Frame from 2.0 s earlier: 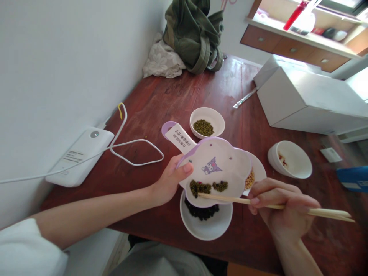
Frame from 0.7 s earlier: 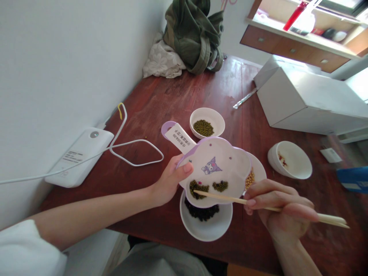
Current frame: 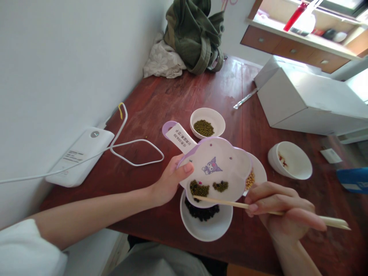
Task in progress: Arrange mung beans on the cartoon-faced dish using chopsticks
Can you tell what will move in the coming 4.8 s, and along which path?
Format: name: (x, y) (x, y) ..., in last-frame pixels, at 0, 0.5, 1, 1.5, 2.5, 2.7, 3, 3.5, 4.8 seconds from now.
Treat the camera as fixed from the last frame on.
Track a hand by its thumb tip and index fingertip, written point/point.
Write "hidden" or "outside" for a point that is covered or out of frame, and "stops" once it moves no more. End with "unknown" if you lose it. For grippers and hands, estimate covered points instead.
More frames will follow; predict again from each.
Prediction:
pair of wooden chopsticks: (270, 211) (278, 206) (271, 206) (266, 205) (278, 204) (274, 203) (271, 202) (266, 201) (270, 202)
right hand: (321, 224)/(250, 214) (332, 213)/(257, 209) (316, 211)/(251, 209) (298, 205)/(246, 205) (318, 209)/(256, 206) (314, 203)/(254, 204) (313, 203)/(253, 206) (312, 202)/(251, 205) (308, 204)/(251, 204)

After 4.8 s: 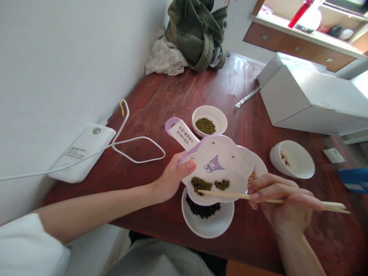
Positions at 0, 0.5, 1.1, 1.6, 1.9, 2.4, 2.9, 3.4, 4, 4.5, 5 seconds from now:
pair of wooden chopsticks: (272, 200) (271, 200) (268, 200) (267, 202) (275, 210) (311, 221) (307, 216) (305, 212) (294, 209) (298, 211) (295, 209)
right hand: (311, 202)/(253, 201) (311, 202)/(253, 203) (309, 204)/(252, 203) (310, 206)/(250, 203) (342, 214)/(262, 215) outside/(290, 218) (360, 232)/(277, 211) outside/(275, 210) (343, 223)/(265, 208) (366, 231)/(270, 212) (353, 221)/(268, 211)

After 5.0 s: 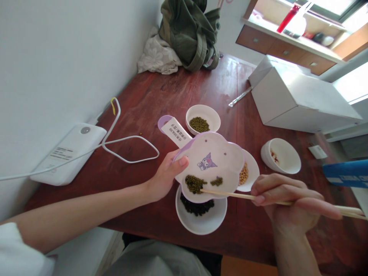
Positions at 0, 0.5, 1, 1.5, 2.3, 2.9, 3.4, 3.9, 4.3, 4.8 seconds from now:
pair of wooden chopsticks: (282, 202) (271, 194) (264, 194) (263, 194) (270, 197) (265, 197) (259, 197) (264, 201) (276, 200) (273, 203)
right hand: (331, 209)/(258, 206) (306, 190)/(249, 197) (302, 187)/(248, 198) (301, 190)/(247, 198) (315, 195)/(252, 198) (313, 197)/(249, 202) (297, 192)/(247, 201) (289, 198)/(242, 199) (329, 203)/(269, 204) (322, 208)/(254, 207)

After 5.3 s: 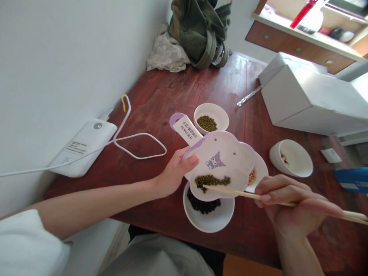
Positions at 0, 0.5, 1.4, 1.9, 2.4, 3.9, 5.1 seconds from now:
pair of wooden chopsticks: (283, 202) (281, 202) (284, 200) (277, 201) (274, 200) (269, 197) (281, 202)
right hand: (337, 211)/(261, 203) (336, 211)/(260, 204) (332, 206)/(264, 202) (317, 207)/(256, 202) (313, 204)/(253, 202) (305, 194)/(252, 200) (330, 211)/(259, 201)

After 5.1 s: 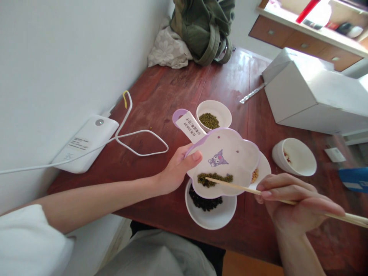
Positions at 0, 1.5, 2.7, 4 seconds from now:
pair of wooden chopsticks: (285, 200) (286, 199) (275, 198) (278, 196)
right hand: (336, 210)/(262, 199) (348, 206)/(273, 201) (326, 204)/(257, 201) (334, 196)/(263, 198)

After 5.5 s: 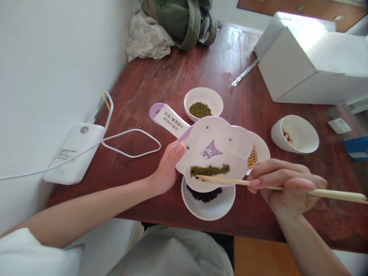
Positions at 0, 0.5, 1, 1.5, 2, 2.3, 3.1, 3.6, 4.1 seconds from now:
white and purple flower-shaped cartoon dish: (214, 154) (215, 155) (215, 154) (215, 154) (214, 154) (215, 154) (214, 154) (193, 140) (187, 89)
pair of wooden chopsticks: (279, 188) (278, 184) (279, 183) (275, 184) (272, 187) (277, 186) (286, 184) (309, 156) (296, 148)
left hand: (181, 141)/(201, 146) (177, 141)/(199, 144) (178, 141)/(204, 144) (183, 142)/(201, 143) (179, 141)/(199, 141) (181, 141)/(202, 141) (180, 141)/(202, 143) (163, 121)/(181, 127) (162, 66)/(165, 72)
right hand: (302, 187)/(253, 186) (303, 179)/(253, 185) (319, 173)/(268, 186) (298, 183)/(250, 182) (291, 187)/(250, 185) (305, 187)/(256, 188) (340, 179)/(283, 191) outside/(310, 159) (352, 133)/(288, 146)

